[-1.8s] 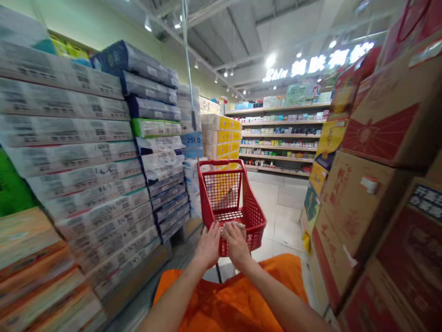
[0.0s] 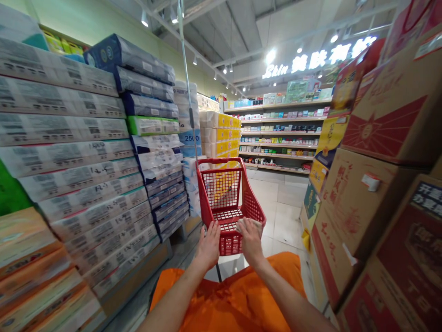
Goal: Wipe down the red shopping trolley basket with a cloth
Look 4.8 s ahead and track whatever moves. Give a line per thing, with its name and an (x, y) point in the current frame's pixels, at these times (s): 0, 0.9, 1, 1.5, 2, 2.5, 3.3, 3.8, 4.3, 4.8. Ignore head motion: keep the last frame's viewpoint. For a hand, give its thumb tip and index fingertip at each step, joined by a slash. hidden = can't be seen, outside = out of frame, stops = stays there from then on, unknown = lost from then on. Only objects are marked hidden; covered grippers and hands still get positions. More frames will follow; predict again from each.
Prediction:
red shopping trolley: (229, 206) (227, 207) (223, 208) (215, 211) (213, 216) stops
small whitish cloth: (249, 225) (267, 218) (269, 217) (243, 213) (216, 207) (216, 207) (216, 208) (229, 210) (243, 210) (243, 210)
left hand: (216, 245)/(220, 226) (239, 234)/(243, 218) (218, 225)/(223, 208) (204, 225)/(209, 206) (194, 226)/(197, 206) (162, 217)/(162, 200) (184, 223)/(187, 204) (194, 226)/(197, 206) (200, 227)/(202, 208) (201, 227)/(203, 208)

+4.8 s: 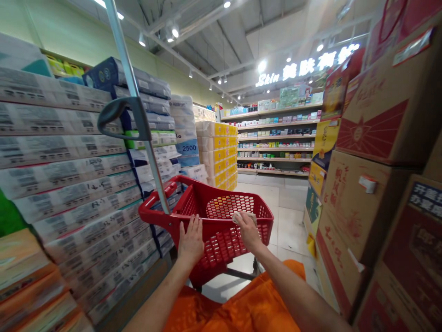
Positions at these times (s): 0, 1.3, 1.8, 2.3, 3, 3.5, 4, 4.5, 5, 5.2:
small whitish cloth: (242, 219) (225, 220) (202, 218) (191, 216) (193, 229) (218, 238) (241, 246) (252, 241) (267, 227) (273, 232)
left hand: (200, 240)/(201, 219) (193, 237)/(193, 217) (181, 239)/(182, 218) (160, 235)/(159, 214) (166, 260)/(169, 237) (192, 257)/(195, 235) (216, 255)/(219, 235) (225, 253)/(229, 234) (233, 252)/(236, 232) (236, 251)/(240, 233)
right hand: (248, 224)/(240, 214) (226, 227)/(219, 218) (204, 226)/(198, 216) (196, 221)/(190, 212) (193, 245)/(183, 239) (217, 247)/(207, 241) (241, 252)/(231, 245) (253, 246)/(243, 238) (272, 239)/(262, 229) (279, 239)/(270, 230)

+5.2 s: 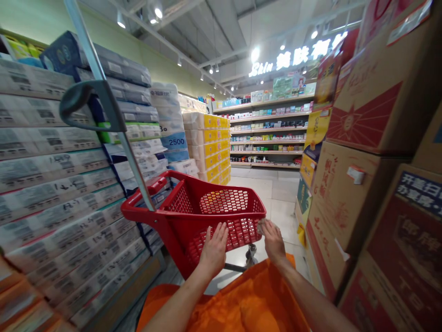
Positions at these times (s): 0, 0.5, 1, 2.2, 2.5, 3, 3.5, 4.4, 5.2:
small whitish cloth: (262, 226) (264, 233) (235, 215) (225, 212) (222, 212) (129, 144) (134, 155) (136, 157) (149, 197)
right hand: (268, 233)/(259, 223) (273, 235)/(262, 226) (242, 223)/(233, 213) (226, 216)/(218, 209) (219, 215)/(212, 210) (126, 161)/(106, 147) (134, 174)/(115, 167) (138, 177)/(122, 172) (151, 210)/(136, 207)

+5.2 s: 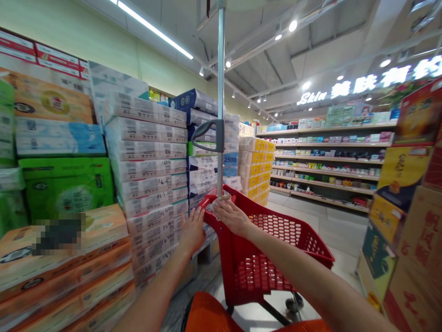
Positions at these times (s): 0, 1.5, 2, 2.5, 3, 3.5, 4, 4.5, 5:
small whitish cloth: (221, 203) (232, 251) (237, 246) (260, 241) (289, 245) (314, 262) (329, 276) (307, 276) (288, 269)
left hand: (200, 231)/(204, 210) (205, 244)/(209, 224) (215, 246)/(221, 226) (234, 255)/(241, 235) (262, 265)/(268, 244) (283, 273)/(288, 253) (292, 275)/(297, 257) (280, 268)/(286, 250) (259, 265)/(263, 246)
right hand: (221, 214)/(211, 208) (226, 265)/(219, 257) (239, 260)/(229, 251) (262, 258)/(251, 246) (290, 263)/(279, 248) (315, 279)/(301, 263) (340, 288)/(325, 271) (312, 285)/(297, 268) (289, 276)/(277, 262)

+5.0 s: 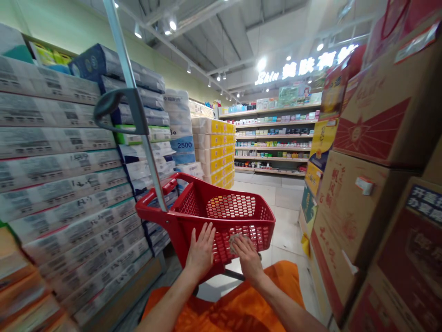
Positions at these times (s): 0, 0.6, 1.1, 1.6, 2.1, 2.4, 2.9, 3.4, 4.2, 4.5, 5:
small whitish cloth: (239, 243) (214, 221) (194, 227) (175, 238) (204, 214) (196, 217) (211, 221) (256, 218) (237, 221) (243, 221) (222, 221)
left hand: (211, 249)/(216, 229) (188, 252)/(192, 230) (162, 257)/(167, 232) (145, 250)/(147, 226) (169, 232)/(173, 210) (178, 232)/(181, 213) (191, 235)/(194, 216) (199, 238)/(203, 217) (200, 240)/(203, 218) (201, 239)/(204, 218) (194, 238)/(197, 217)
right hand: (240, 248)/(230, 240) (219, 238)/(206, 229) (192, 241)/(180, 235) (166, 249)/(156, 244) (209, 223)/(199, 213) (204, 227)/(193, 218) (221, 230)/(211, 221) (259, 225)/(251, 215) (243, 231)/(231, 220) (243, 228)/(235, 217) (224, 228)/(214, 218)

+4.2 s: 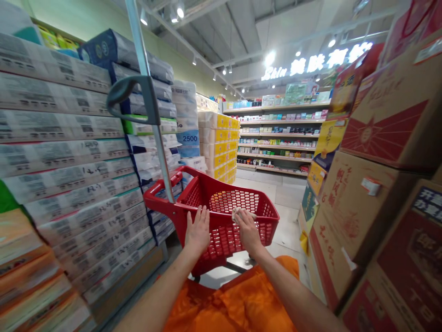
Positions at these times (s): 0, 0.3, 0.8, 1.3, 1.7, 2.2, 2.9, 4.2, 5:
small whitish cloth: (241, 215) (247, 216) (226, 214) (201, 210) (165, 139) (169, 169) (180, 220) (221, 213) (256, 216)
left hand: (206, 231)/(208, 210) (207, 230)/(209, 211) (200, 229)/(203, 209) (188, 225)/(192, 206) (152, 218)/(154, 198) (152, 219)/(155, 199) (153, 220)/(155, 200) (188, 226)/(191, 206) (205, 231)/(208, 212)
right hand: (246, 225)/(236, 215) (247, 222)/(239, 211) (228, 221)/(219, 211) (204, 218)/(197, 208) (154, 156)/(139, 147) (161, 187)/(149, 181) (172, 238)/(163, 234) (219, 219)/(211, 209) (255, 223)/(247, 211)

